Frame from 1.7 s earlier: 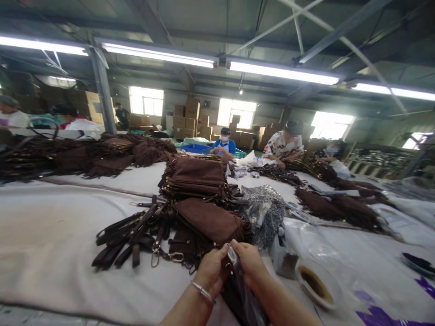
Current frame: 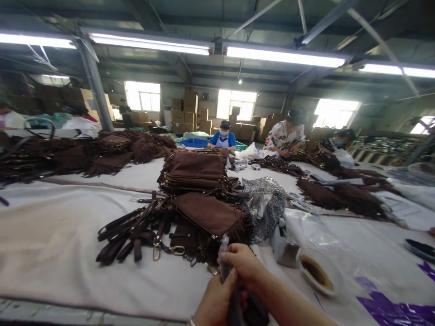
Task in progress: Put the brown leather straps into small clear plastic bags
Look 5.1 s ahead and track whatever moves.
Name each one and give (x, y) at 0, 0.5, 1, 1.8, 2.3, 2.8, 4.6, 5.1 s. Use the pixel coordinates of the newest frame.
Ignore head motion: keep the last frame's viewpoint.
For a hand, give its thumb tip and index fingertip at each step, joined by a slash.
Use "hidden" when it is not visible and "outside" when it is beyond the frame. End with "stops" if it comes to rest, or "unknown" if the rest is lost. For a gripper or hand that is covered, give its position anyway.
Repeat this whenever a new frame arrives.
brown leather strap in a clear plastic sleeve: (226, 272) (218, 271) (209, 294) (217, 280) (218, 267) (214, 275) hidden hidden
left hand: (237, 268)/(240, 276) (215, 307)/(221, 318) (186, 307)/(201, 294) (224, 263)/(225, 275) (219, 262)/(221, 275) (221, 260)/(220, 272) unknown
right hand: (222, 253)/(223, 255) (222, 241)/(225, 239) (220, 243)/(223, 241) (218, 242)/(223, 249) (222, 235)/(229, 245) (227, 262)/(220, 257) (292, 231)/(293, 240) (297, 247)/(295, 251)

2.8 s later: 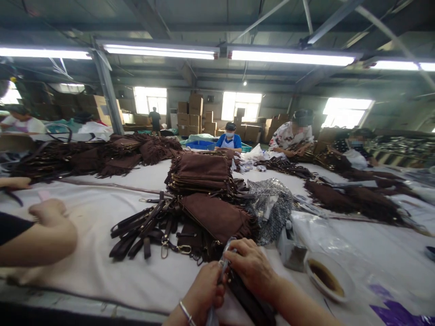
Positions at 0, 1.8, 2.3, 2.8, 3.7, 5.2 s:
brown leather strap in a clear plastic sleeve: (220, 274) hidden hidden (225, 259) (220, 268) (219, 293)
right hand: (234, 262)/(226, 257) (300, 235)/(300, 244) (305, 250)/(303, 255) (299, 267)/(300, 277) (224, 268)/(224, 274) (228, 276)/(224, 279)

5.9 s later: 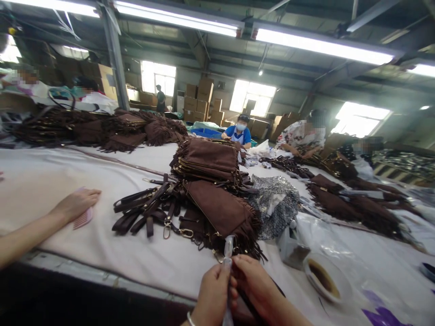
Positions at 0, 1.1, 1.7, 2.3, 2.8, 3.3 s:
brown leather strap in a clear plastic sleeve: (227, 271) (240, 284) (235, 257) (239, 278) (249, 276) (257, 266)
left hand: (235, 260)/(237, 275) (228, 258)/(229, 266) (234, 252)/(234, 258) (237, 249)/(238, 258) (252, 238)/(247, 249) (222, 239)/(218, 237)

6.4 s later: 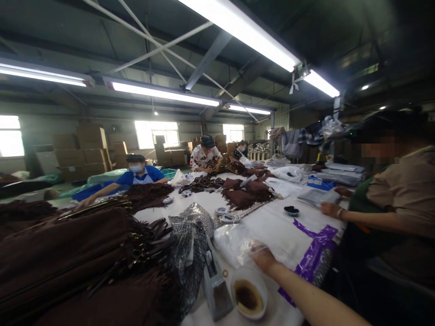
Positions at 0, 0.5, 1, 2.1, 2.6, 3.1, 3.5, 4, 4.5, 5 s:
small clear plastic bag: (254, 248) (257, 253) outside outside outside outside outside outside outside outside
right hand: (245, 254)/(246, 250) (252, 255)/(255, 257) outside outside outside outside outside outside outside outside

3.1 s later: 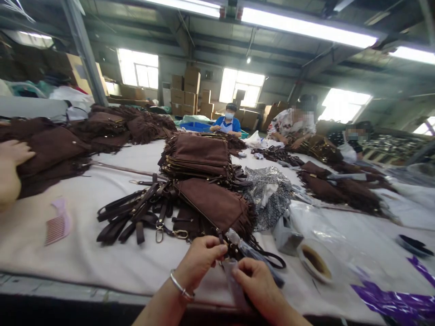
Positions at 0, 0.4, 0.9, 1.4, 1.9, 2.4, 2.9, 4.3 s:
small clear plastic bag: (235, 283) (234, 287) (231, 288) (229, 283) (216, 269) (210, 249) (210, 250) hidden
left hand: (228, 248)/(226, 254) (228, 249)/(228, 252) (226, 247)/(222, 254) (226, 249)/(222, 256) (212, 256)/(209, 266) (210, 233)/(209, 241) (209, 240)/(206, 248) (212, 238)/(215, 244)
right hand: (235, 271)/(236, 280) (234, 274)/(235, 284) (232, 274)/(231, 284) (227, 265)/(230, 277) (217, 255)/(215, 268) (213, 246)/(215, 258) (211, 248)/(212, 257) (214, 234)/(214, 236)

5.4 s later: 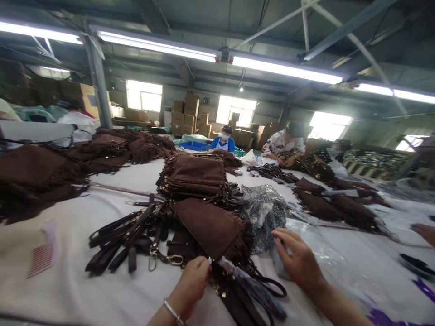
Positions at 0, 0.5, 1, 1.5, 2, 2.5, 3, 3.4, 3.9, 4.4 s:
small clear plastic bag: hidden hidden (210, 259) (209, 263) (205, 269) (208, 264) (209, 265) (207, 266) (207, 265) (203, 264)
right hand: (275, 242)/(270, 236) (293, 247)/(295, 251) (298, 264)/(296, 269) (235, 275)/(237, 289) (214, 266)/(212, 275) (211, 268)/(210, 276) (215, 273)/(217, 269) (216, 272)/(216, 270) (208, 268)/(205, 275) (206, 260)/(199, 267)

